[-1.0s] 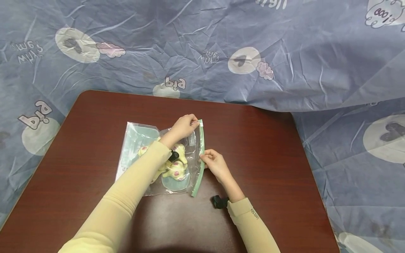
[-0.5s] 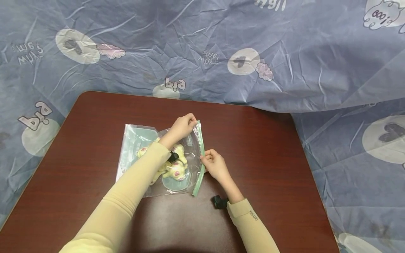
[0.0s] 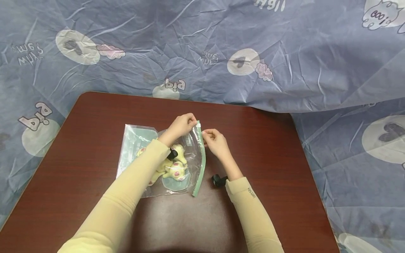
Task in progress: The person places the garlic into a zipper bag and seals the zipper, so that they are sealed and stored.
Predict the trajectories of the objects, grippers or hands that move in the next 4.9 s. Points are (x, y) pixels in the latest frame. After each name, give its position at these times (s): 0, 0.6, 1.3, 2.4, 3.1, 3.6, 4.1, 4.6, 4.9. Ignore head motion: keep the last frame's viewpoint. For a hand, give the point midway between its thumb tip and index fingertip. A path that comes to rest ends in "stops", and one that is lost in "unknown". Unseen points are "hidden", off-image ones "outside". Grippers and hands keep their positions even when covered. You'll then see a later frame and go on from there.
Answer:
clear zipper bag of garlic: (161, 160) (161, 156) (161, 153) (163, 154) (165, 154) (165, 155) (172, 154) (177, 150) (180, 147)
left hand: (201, 122) (202, 121) (202, 118) (202, 114) (204, 118) (206, 116) (187, 119) (161, 129) (151, 133)
right hand: (207, 132) (204, 124) (206, 141) (202, 184) (210, 168) (209, 155) (215, 152) (221, 149) (224, 148)

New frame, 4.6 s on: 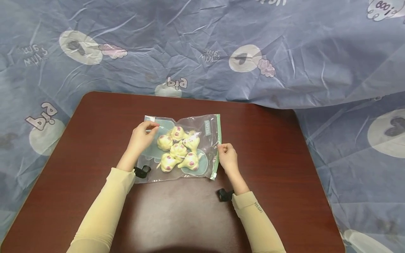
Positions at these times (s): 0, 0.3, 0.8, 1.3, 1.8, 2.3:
clear zipper bag of garlic: (180, 148) (183, 145) (185, 144) stops
left hand: (163, 127) (153, 131) (151, 142) (152, 141) (154, 141) (152, 135)
right hand: (223, 146) (227, 145) (229, 146) (233, 143) (235, 144) (237, 143)

